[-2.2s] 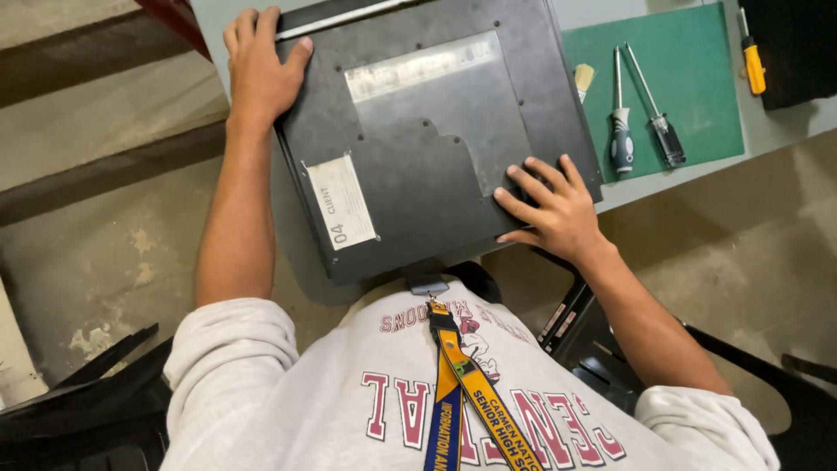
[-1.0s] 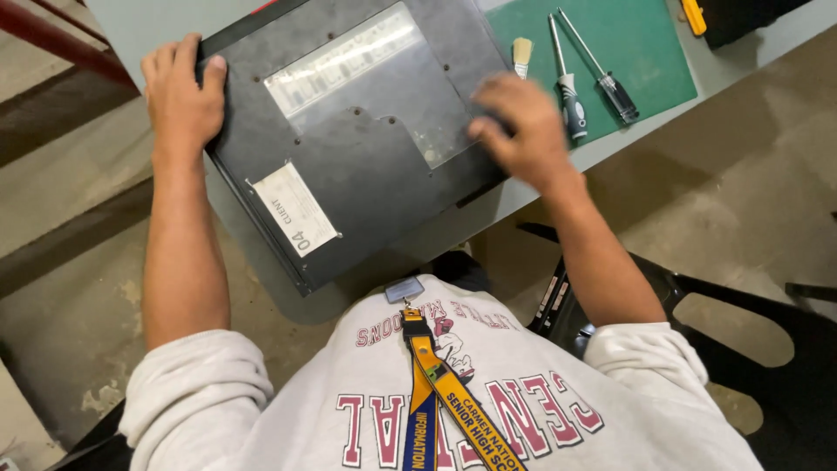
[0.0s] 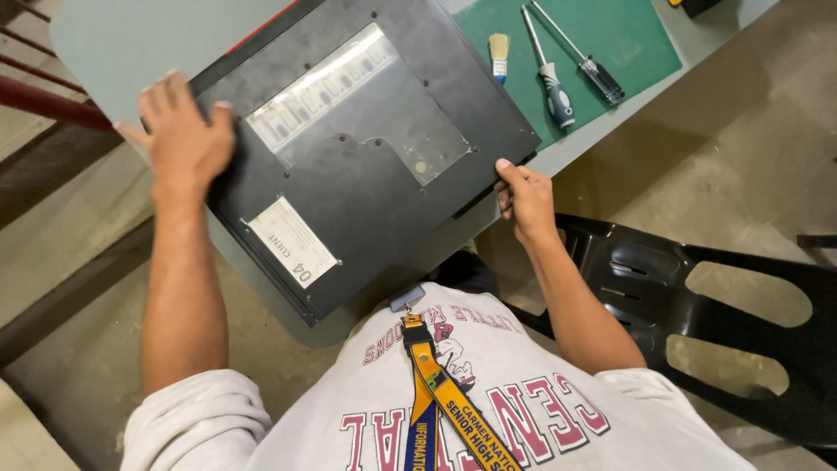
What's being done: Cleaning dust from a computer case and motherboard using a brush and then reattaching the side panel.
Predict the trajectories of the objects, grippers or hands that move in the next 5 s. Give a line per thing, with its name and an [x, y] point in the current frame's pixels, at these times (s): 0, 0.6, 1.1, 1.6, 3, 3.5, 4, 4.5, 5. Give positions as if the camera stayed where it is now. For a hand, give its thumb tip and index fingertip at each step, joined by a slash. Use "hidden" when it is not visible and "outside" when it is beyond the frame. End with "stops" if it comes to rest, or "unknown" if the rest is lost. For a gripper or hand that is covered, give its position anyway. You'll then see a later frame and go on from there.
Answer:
black computer case: [356, 150] [356, 150] [356, 150] [356, 150] [327, 152] [308, 133] [254, 170] [278, 145] [314, 113]
black windowed side panel: [356, 141] [357, 116] [351, 126] [352, 141] [309, 155] [287, 144] [249, 166] [266, 142] [306, 110]
blue and yellow paintbrush: [500, 68] [500, 68] [500, 68] [500, 68] [500, 68] [500, 68] [483, 83] [495, 93] [506, 54]
left hand: [229, 104]/[195, 74] [523, 84]/[513, 28] [266, 17]/[244, 58] [262, 24]/[240, 68] [209, 185]/[183, 177] [275, 294]/[254, 268] [92, 242]/[108, 227] [144, 235]/[151, 238] [278, 232]/[265, 246]
right hand: [500, 161]/[499, 192] [497, 155]/[496, 198] [425, 211]/[436, 208] [356, 254]/[380, 255] [504, 144]/[499, 156] [498, 87]/[481, 93] [470, 124]/[481, 116] [491, 115]/[498, 94] [502, 55]/[502, 55]

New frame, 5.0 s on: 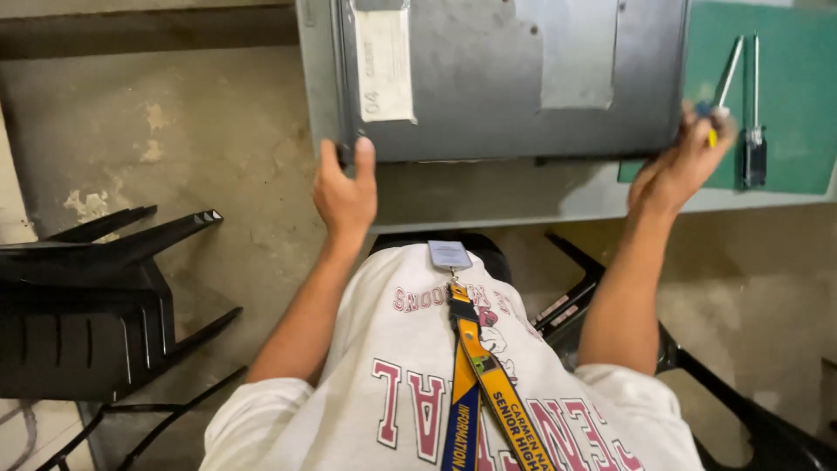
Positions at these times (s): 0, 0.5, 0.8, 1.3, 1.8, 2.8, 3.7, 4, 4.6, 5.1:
black computer case: [513, 59] [595, 121] [605, 174] stops
black windowed side panel: [513, 52] [599, 112] [596, 155] stops
blue and yellow paintbrush: [706, 118] [476, 235] [585, 184] [507, 201] [502, 213] [480, 225] [500, 204] [509, 203] [514, 198] [599, 190]
left hand: [363, 142]/[335, 143] [469, 158]/[414, 151] [467, 154]/[421, 140] [462, 155]/[438, 148] [468, 156]/[446, 151] [474, 160]/[458, 147] [474, 158]/[456, 141] [474, 158]/[461, 146] [471, 157]/[457, 144] [401, 140]/[385, 145]
right hand: [716, 124]/[714, 122] [491, 233]/[488, 222] [571, 198]/[577, 186] [523, 192]/[508, 191] [507, 225]/[492, 212] [485, 236]/[477, 225] [499, 194]/[504, 170] [507, 195]/[505, 173] [501, 189]/[500, 172] [607, 179]/[617, 171]

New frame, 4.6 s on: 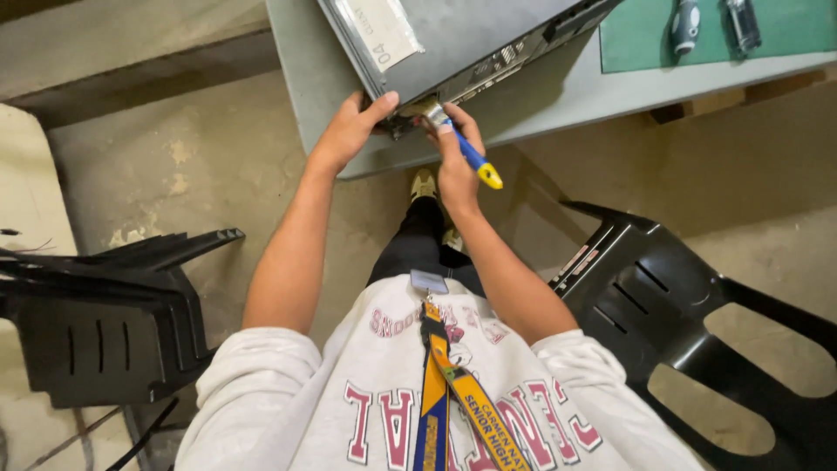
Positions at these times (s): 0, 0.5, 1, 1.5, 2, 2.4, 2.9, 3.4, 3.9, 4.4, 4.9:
blue and yellow paintbrush: [460, 140] [576, 125] [567, 142] [564, 119] [550, 104] [593, 89] [531, 124] [509, 136] [516, 152] [577, 118] [610, 116]
left hand: [393, 95]/[391, 92] [341, 103]/[332, 113] [451, 138]/[410, 89] [349, 158]/[308, 110] [339, 80]/[283, 52] [322, 59]/[273, 30] [326, 57]/[287, 28] [319, 59]/[280, 31] [324, 66]/[286, 35] [327, 65]/[291, 35] [330, 67]/[294, 40]
right hand: [438, 128]/[437, 112] [575, 105]/[589, 95] [560, 115]/[564, 104] [563, 114]/[564, 96] [528, 97]/[532, 76] [580, 73]/[589, 53] [525, 111]/[518, 102] [498, 119]/[498, 108] [498, 140]/[493, 124] [555, 109]/[550, 104] [579, 97]/[579, 89]

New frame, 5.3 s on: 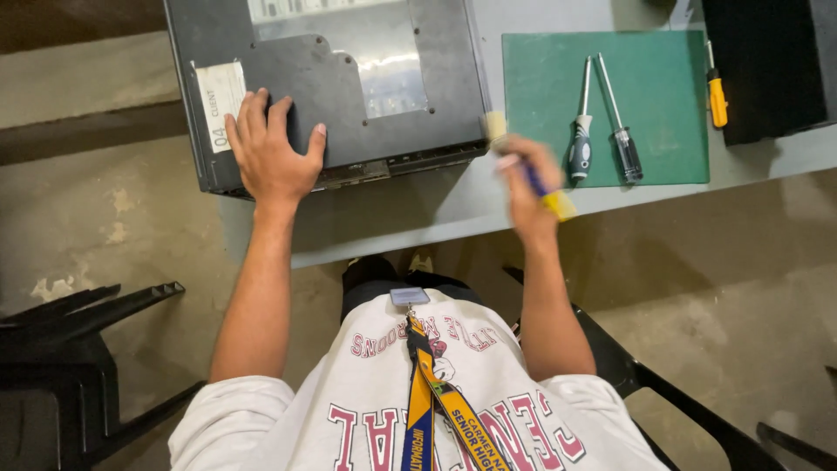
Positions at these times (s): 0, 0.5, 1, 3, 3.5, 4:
blue and yellow paintbrush: [527, 167] [510, 139] [487, 97] [544, 147] stops
left hand: [321, 127]/[289, 101] [323, 135]/[290, 111] [326, 142]/[295, 120] [297, 143]/[283, 139] stops
right hand: [509, 159]/[508, 149] [479, 128]/[474, 120] [464, 92]/[459, 90] unknown

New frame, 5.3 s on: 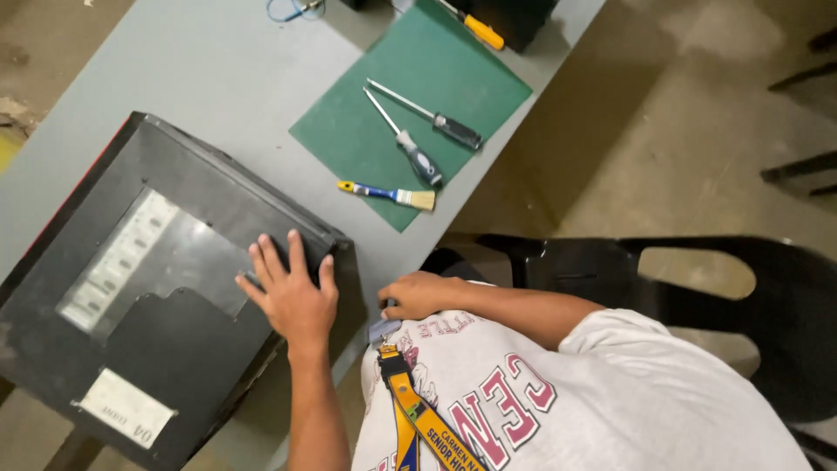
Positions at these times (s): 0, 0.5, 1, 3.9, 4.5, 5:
left hand: [329, 258]/[295, 234] [338, 216]/[320, 187] [332, 210]/[309, 186] [376, 351]/[383, 366] [393, 310]/[394, 329] [348, 347]/[351, 351]
right hand: [382, 316]/[380, 311] [386, 347]/[382, 336] [433, 361]/[427, 350] [724, 347]/[652, 347] [463, 417]/[448, 411] [530, 352]/[510, 337]

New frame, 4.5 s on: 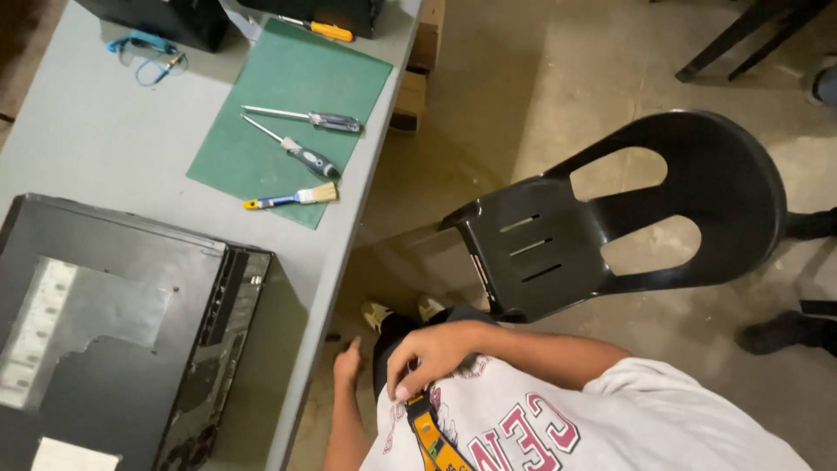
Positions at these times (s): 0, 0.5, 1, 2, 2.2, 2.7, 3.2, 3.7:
left hand: [360, 334]/[371, 352] [329, 385]/[336, 389] outside outside stops
right hand: [399, 396]/[392, 398] [401, 301]/[390, 298] [321, 224]/[318, 213] [307, 225]/[297, 200] stops

